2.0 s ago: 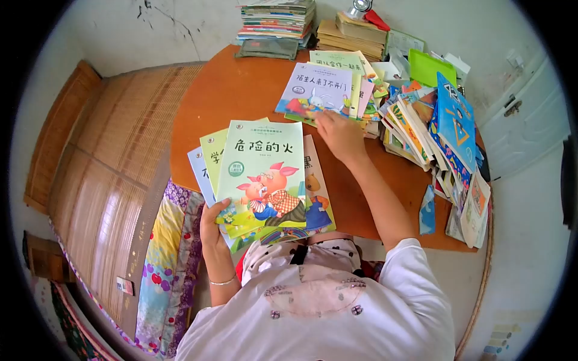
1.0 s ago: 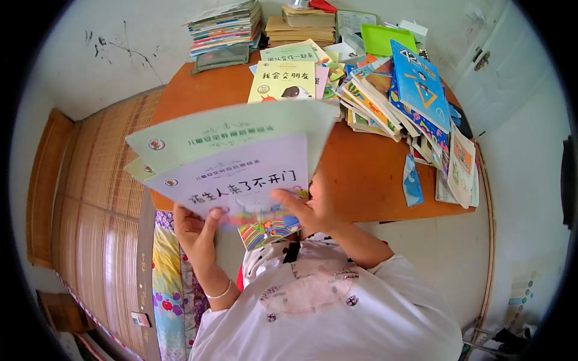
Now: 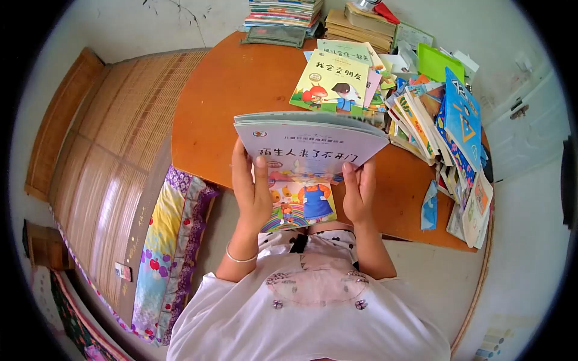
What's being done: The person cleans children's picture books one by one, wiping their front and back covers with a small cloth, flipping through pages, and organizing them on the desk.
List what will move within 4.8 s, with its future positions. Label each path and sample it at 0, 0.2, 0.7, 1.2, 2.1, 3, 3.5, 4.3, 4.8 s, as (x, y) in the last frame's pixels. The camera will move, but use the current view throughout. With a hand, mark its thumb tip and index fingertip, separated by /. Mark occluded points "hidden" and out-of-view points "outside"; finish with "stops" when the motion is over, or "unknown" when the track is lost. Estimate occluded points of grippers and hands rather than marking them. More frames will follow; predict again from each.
lavender rabbit picture book: (307, 154) (307, 154) (310, 160) (288, 190) (288, 177) (314, 149) stops
yellow squirrel and dog picture book: (332, 84) (332, 84) (332, 84) (332, 84) (332, 84) (265, 160) (264, 174) (232, 154) (212, 141)
pink turtle picture book: (372, 87) (372, 87) (372, 87) (372, 87) (372, 87) (372, 87) (288, 111) (261, 167) (247, 161)
green giraffe picture book: (345, 52) (345, 52) (345, 52) (345, 52) (345, 52) (345, 52) (345, 52) (338, 84) (274, 162)
left hand: (260, 160)/(248, 133) (256, 164)/(255, 148) (261, 172)/(262, 166) (261, 209)/(258, 203) (285, 234)/(277, 190) (214, 151)/(240, 136) (206, 161)/(227, 146) (229, 171)/(240, 151) (250, 183)/(257, 161)
right hand: (343, 169)/(351, 147) (345, 171)/(346, 160) (343, 175)/(343, 168) (335, 209)/(333, 198) (340, 158)/(345, 141) (309, 198)/(303, 185) (327, 160)/(317, 142) (334, 123)/(332, 105) (322, 115)/(323, 97)

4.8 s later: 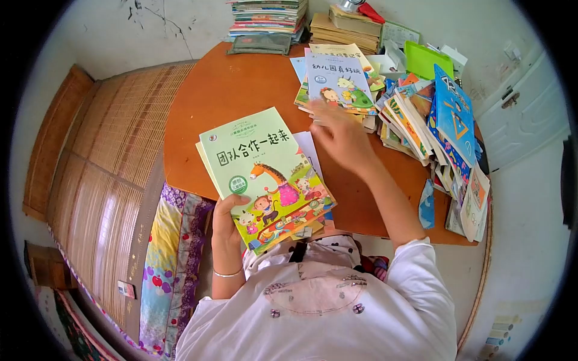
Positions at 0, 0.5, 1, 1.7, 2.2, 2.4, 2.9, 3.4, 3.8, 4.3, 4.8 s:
yellow squirrel and dog picture book: (204, 158) (203, 161) (201, 163) (190, 177) (192, 171) (182, 174) hidden hidden hidden hidden hidden
pink turtle picture book: (240, 175) (226, 171) (212, 167) (199, 176) (203, 174) (192, 181) hidden hidden hidden hidden hidden
green giraffe picture book: (266, 176) (241, 195) (222, 155) (205, 162) (207, 156) (199, 159) hidden hidden hidden hidden hidden
pale blue goat and hedgehog picture book: (339, 81) (277, 158) (275, 171) (260, 172) (217, 167) (209, 171) hidden hidden hidden hidden hidden
cream fox picture book: (341, 52) (341, 52) (345, 67) (348, 84) (272, 163) (272, 165) (289, 176) (291, 162) (296, 164) (279, 186) (285, 189)
left hand: (244, 199)/(250, 176) (235, 192)/(246, 172) (240, 208)/(245, 180) (233, 208)/(234, 182) (244, 207)/(243, 183) (245, 219)/(240, 185) (260, 181)/(220, 161) (244, 182)/(243, 166) (253, 195)/(244, 176) (248, 224)/(248, 213) (259, 219)/(251, 201)
right hand: (311, 125)/(311, 107) (290, 208)/(282, 192) (319, 94)/(331, 74) (320, 113)/(324, 108) (273, 224)/(261, 214) (312, 166)/(320, 137) (327, 178)/(338, 154) (328, 175)/(324, 168) (327, 186)/(324, 177) (336, 208)/(334, 195) (333, 207)/(330, 195)

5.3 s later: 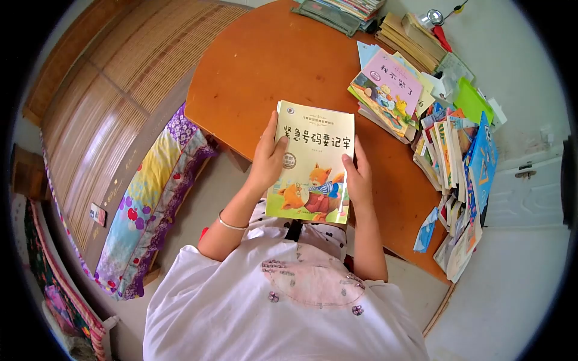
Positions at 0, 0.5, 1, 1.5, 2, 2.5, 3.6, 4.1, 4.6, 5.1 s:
cream fox picture book: (312, 162) (310, 164) (311, 163) (283, 212) stops
pink cat and duck picture book: (387, 88) (387, 88) (387, 88) (387, 88) (338, 125) (317, 156) (322, 199) stops
tan bear picture book: hidden hidden hidden hidden (394, 88) (394, 88) (391, 93) (323, 133) (323, 149) (312, 193)
blue elephant picture book: hidden hidden hidden hidden hidden hidden (404, 64) (404, 64) (389, 85) (314, 142)
left hand: (286, 137)/(274, 112) (302, 102)/(297, 94) (302, 108)/(303, 103) (317, 99)/(306, 98) (294, 111)/(307, 111) (283, 143)/(276, 113) (316, 148)/(317, 111) (292, 131)/(301, 123) (285, 124)/(304, 128) (292, 135)/(303, 134)
right hand: (344, 153)/(353, 134) (294, 220)/(302, 177) (286, 215)/(288, 180) (369, 126)/(380, 108) (353, 172)/(349, 153) (321, 210)/(315, 195) (385, 121)/(389, 108) (341, 175)/(338, 158) (384, 121)/(385, 110) (347, 145)/(348, 127)

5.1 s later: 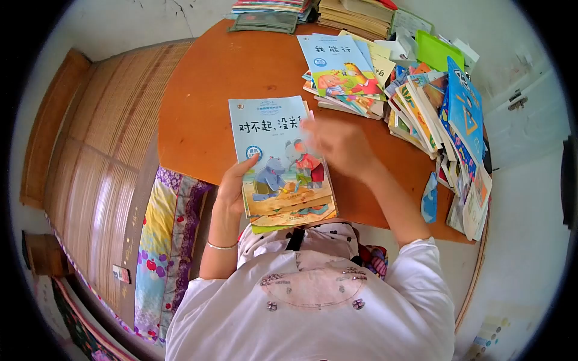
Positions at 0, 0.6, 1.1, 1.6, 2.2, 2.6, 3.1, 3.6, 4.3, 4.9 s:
tan bear picture book: (289, 204) (310, 135) (289, 205) hidden hidden hidden hidden hidden hidden hidden
blue elephant and giraffe picture book: (339, 66) (272, 151) (273, 151) (225, 132) hidden hidden hidden hidden hidden hidden
blue bear and rabbit picture book: hidden (339, 70) (342, 69) (274, 151) (224, 131) (233, 106) hidden hidden hidden hidden
yellow deer picture book: (381, 71) (381, 71) (381, 71) (381, 71) (272, 146) (291, 145) (304, 143) (297, 137) (292, 170) (296, 173)
left hand: (254, 154)/(267, 149) (253, 157)/(268, 151) (256, 159)/(267, 153) (257, 167)/(266, 155) (242, 147)/(262, 138) (261, 170)/(270, 152) (258, 157)/(243, 130) (252, 167)/(235, 142) (254, 125)/(249, 111) (280, 116)/(266, 120)
right hand: (308, 146)/(304, 128) (276, 195)/(268, 180) (334, 98)/(334, 85) (293, 176)/(286, 159) (306, 184)/(292, 172) (332, 156)/(342, 124) (345, 159)/(360, 125) (342, 156)/(345, 138) (315, 172)/(324, 156) (285, 230)/(294, 190)

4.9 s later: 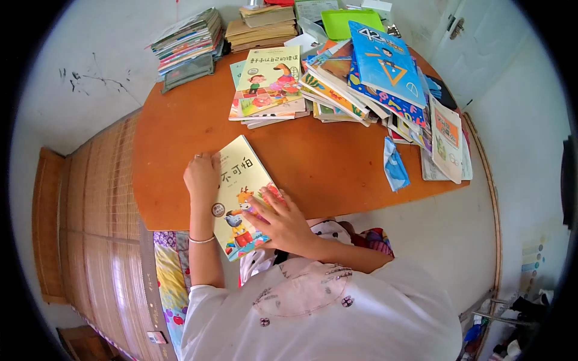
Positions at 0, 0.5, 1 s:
left hand: (217, 154)/(209, 162) (217, 147)/(209, 155) (190, 164)/(184, 161)
right hand: (255, 249)/(246, 212) (256, 242)/(247, 211) (260, 221)/(272, 175)

